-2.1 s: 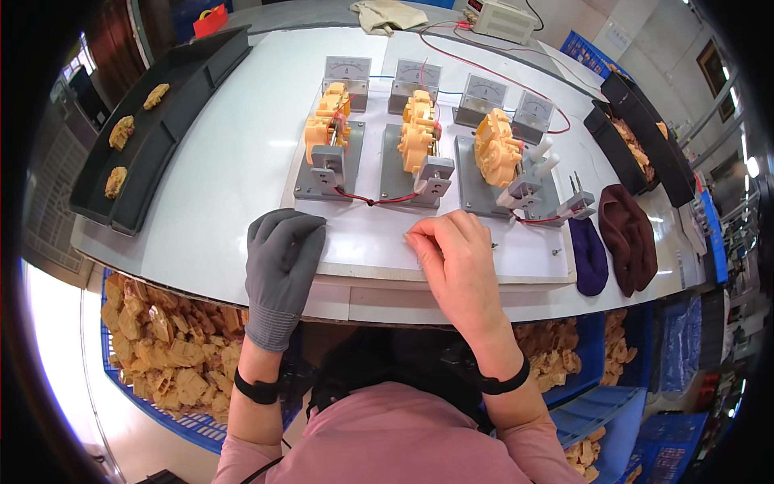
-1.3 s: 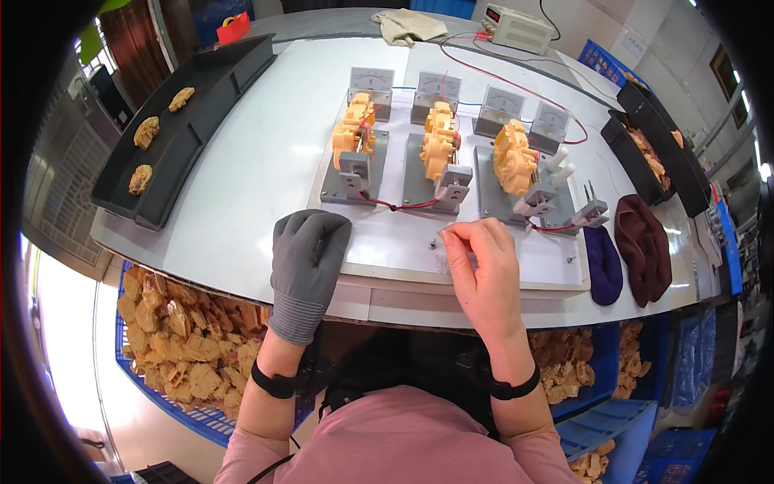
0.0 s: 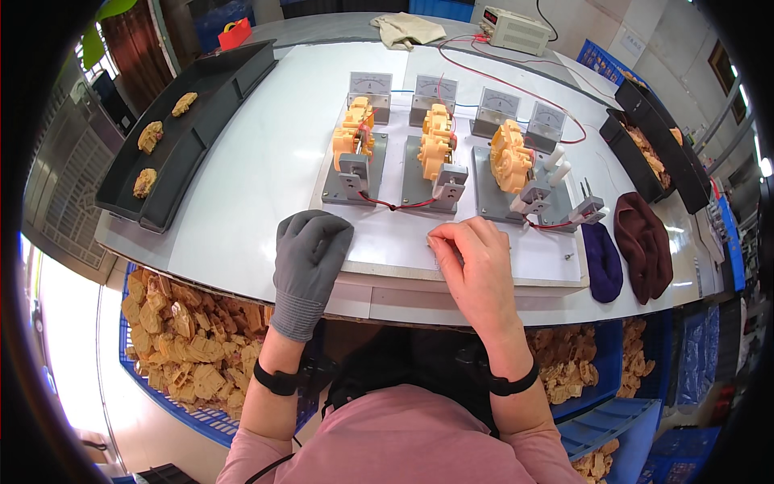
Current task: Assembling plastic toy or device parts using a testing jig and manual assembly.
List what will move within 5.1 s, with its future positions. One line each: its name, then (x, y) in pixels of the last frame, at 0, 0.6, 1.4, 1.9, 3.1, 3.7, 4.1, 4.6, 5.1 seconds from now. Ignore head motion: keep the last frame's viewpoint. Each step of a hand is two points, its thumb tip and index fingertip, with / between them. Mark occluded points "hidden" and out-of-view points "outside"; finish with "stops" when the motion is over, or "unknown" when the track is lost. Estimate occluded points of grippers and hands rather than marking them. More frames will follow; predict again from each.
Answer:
right hand: (434, 243)/(440, 239) (431, 242)/(436, 240) (476, 239)/(478, 232) (521, 252)/(521, 246) (515, 250)/(519, 247) (510, 255)/(515, 250) stops

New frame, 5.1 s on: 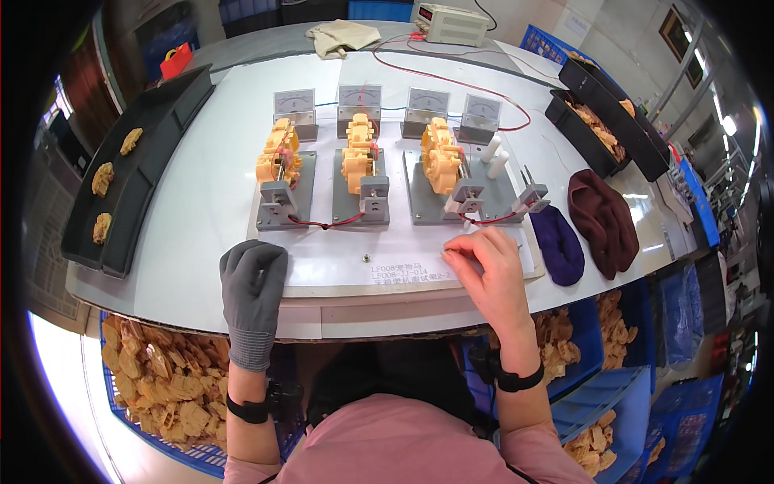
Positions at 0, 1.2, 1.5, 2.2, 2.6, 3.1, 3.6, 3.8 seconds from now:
left hand: (278, 263)/(277, 257) (262, 261)/(259, 251) (239, 246)/(241, 231) (237, 255)/(237, 242) (269, 264)/(268, 258) stops
right hand: (449, 257)/(455, 249) (442, 256)/(450, 253) (430, 245)/(437, 245) (426, 250)/(433, 247) (443, 257)/(450, 254) (447, 250)/(454, 248) stops

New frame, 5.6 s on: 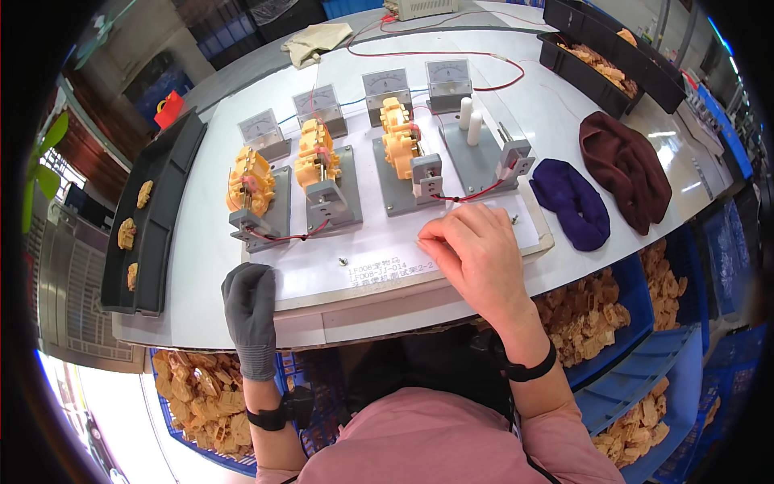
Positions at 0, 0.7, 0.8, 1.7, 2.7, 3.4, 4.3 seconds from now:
yellow plastic toy gearbox: (399, 138) (399, 138) (399, 138) (423, 193) hidden hidden hidden
right hand: (427, 244)/(435, 238) (435, 204)/(445, 173) (428, 205)/(438, 169) (427, 253)/(471, 168) (554, 316)/(553, 318) (368, 260)/(367, 252) (361, 263)/(360, 255)

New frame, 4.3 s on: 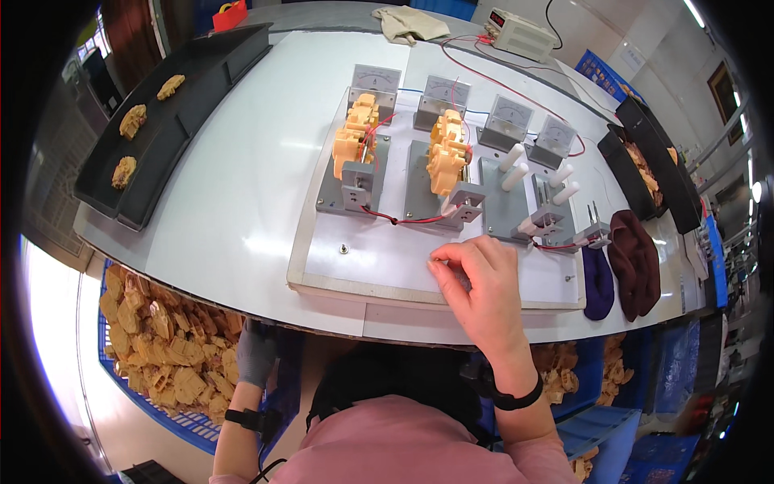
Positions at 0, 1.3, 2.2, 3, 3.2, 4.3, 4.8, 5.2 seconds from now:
left hand: (272, 326)/(260, 309) (268, 324)/(260, 312) (268, 324)/(259, 311) (269, 324)/(259, 309) (269, 324)/(259, 310) (250, 334)/(243, 316) (365, 233)/(391, 172) (420, 170)/(472, 147)
right hand: (436, 267)/(443, 260) (429, 266)/(439, 263) (428, 269)/(439, 264) (431, 266)/(440, 263) (430, 264)/(441, 262) (428, 261)/(443, 256) (445, 236)/(482, 197) (432, 242)/(461, 189)

